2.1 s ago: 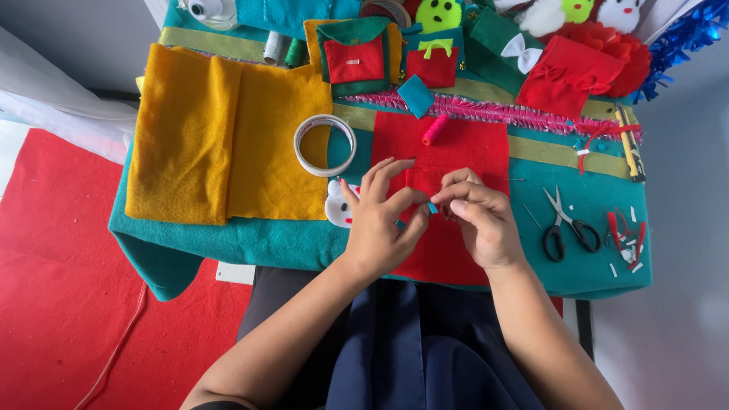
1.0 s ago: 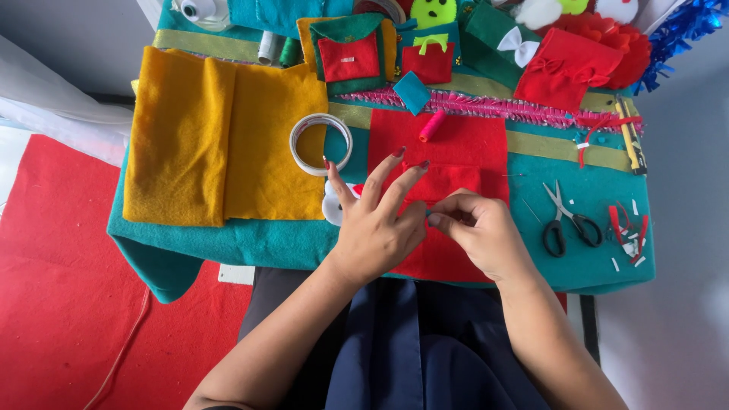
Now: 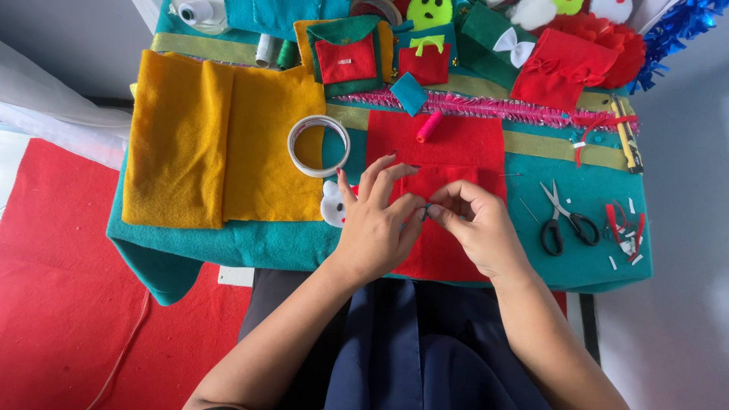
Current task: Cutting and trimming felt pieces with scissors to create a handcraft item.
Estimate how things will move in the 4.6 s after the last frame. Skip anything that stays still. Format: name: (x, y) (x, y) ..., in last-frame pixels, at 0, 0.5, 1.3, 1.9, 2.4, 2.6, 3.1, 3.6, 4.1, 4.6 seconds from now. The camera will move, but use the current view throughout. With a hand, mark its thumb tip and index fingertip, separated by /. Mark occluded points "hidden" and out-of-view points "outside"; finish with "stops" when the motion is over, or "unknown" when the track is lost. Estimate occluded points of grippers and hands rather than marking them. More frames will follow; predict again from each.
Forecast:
small teal felt strip: (425, 212) (413, 179) stops
thin metal sewing pin: (513, 175) (513, 175) (513, 175) (513, 175) (513, 175) (513, 175) (513, 175) (513, 175) (466, 172) (421, 169)
left hand: (418, 211)/(422, 208) (396, 198)/(394, 196) (405, 183)/(403, 180) (399, 193)/(402, 187) (397, 189)/(407, 177) (392, 189)/(407, 176) (407, 179)/(410, 172) (415, 181)/(408, 174) (412, 184)/(388, 144) (414, 185)/(379, 136)
right hand: (426, 210)/(429, 201) (419, 173)/(421, 168) (416, 172)/(417, 167) (423, 178)/(424, 176) (424, 184)/(425, 181) (423, 185)/(422, 175) (435, 194)/(419, 182) (527, 171)/(527, 154) (544, 163)/(540, 163) (432, 168)/(423, 169)

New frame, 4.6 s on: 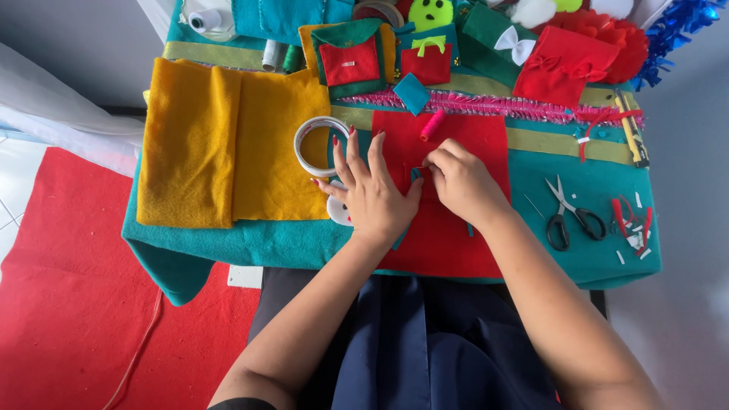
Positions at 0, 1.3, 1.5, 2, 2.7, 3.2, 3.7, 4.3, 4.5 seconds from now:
thin metal sewing pin: (423, 166) hidden hidden hidden hidden (431, 166) (414, 164) (416, 164) (469, 148)
left hand: (416, 183)/(381, 135) (415, 183)/(381, 134) (401, 190)/(381, 140) (400, 175)/(392, 160) (404, 181)/(404, 172) (407, 183)/(398, 164) (405, 184)/(406, 177) (406, 184)/(398, 171) (406, 187)/(399, 168)
right hand: (434, 165)/(425, 166) (430, 170)/(426, 175) (458, 157)/(448, 149) (488, 192)/(488, 188) (425, 175)/(427, 171) (439, 176)/(438, 175) (425, 171)/(421, 166) (426, 168)/(424, 164) (479, 158)/(477, 153)

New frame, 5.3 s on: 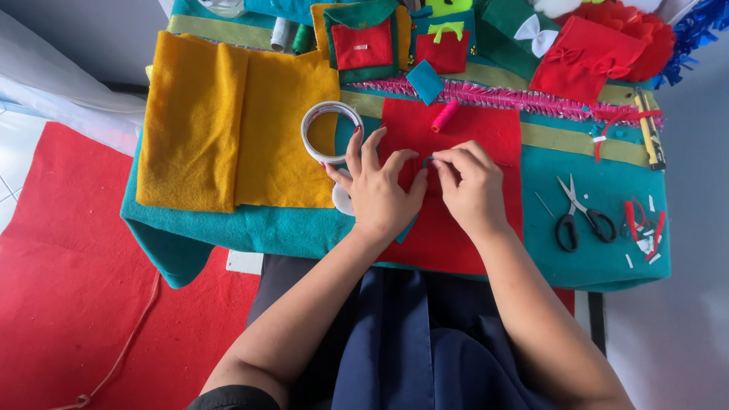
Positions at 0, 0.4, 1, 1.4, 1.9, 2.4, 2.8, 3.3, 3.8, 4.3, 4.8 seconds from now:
small teal felt strip: (427, 162) (434, 174) (440, 176) (438, 180) (442, 180) (434, 177) (428, 167) stops
left hand: (418, 174)/(413, 160) (420, 167)/(427, 162) (430, 170)/(433, 173) (430, 175)/(431, 179) (433, 180)/(434, 178) (422, 177)/(426, 176) (395, 168)/(403, 158) (412, 173)/(400, 148) (411, 169)/(421, 167) (412, 170)/(420, 166) (417, 175)/(419, 167)
right hand: (436, 160)/(434, 158) (438, 172)/(439, 173) (439, 181)/(439, 176) (441, 179)/(439, 175) (445, 176)/(443, 177) (439, 176)/(438, 170) (435, 165)/(432, 157) (432, 168)/(435, 160) (436, 172)/(436, 164) (433, 172)/(437, 174) (438, 176)/(434, 174)

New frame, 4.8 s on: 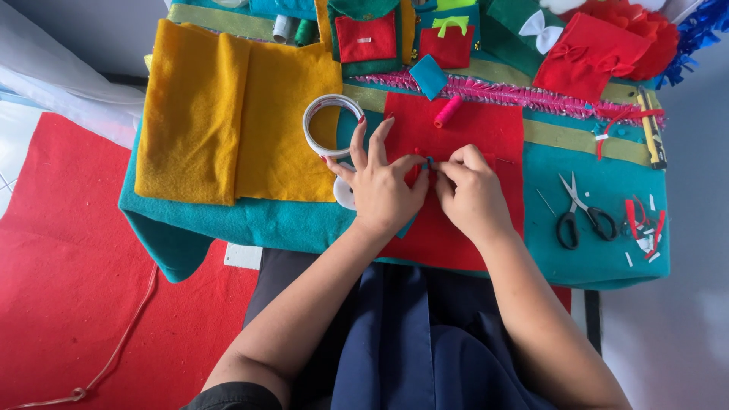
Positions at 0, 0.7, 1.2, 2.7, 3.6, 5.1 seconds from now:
left hand: (419, 171)/(421, 162) (418, 182)/(418, 170) (432, 212)/(432, 170) (430, 219)/(432, 179) stops
right hand: (439, 172)/(435, 169) (437, 169)/(441, 160) (439, 170)/(447, 162) (454, 161)/(432, 155) (454, 165)/(437, 148) (445, 165)/(440, 165)

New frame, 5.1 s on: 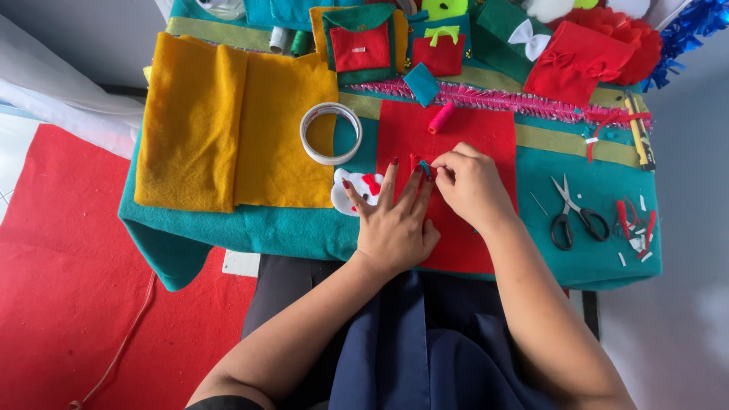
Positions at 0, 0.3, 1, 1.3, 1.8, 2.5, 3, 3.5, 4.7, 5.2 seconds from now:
thin metal sewing pin: hidden hidden hidden hidden (444, 150) (431, 165) stops
right hand: (440, 169)/(435, 169) (439, 170)/(434, 170) (435, 171)/(433, 171) (436, 168)/(433, 168) (458, 158)/(454, 153) (445, 165)/(439, 164) stops

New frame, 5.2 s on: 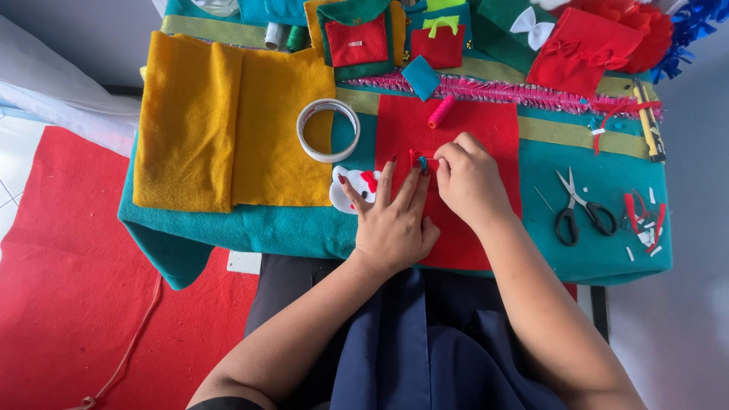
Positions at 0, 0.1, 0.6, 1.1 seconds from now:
left hand: (422, 222)/(424, 178) (423, 223)/(424, 179) (422, 224)/(423, 180) (419, 214)/(425, 202)
right hand: (442, 161)/(437, 161) (442, 161)/(437, 160) (441, 164)/(435, 161) (471, 151)/(467, 149)

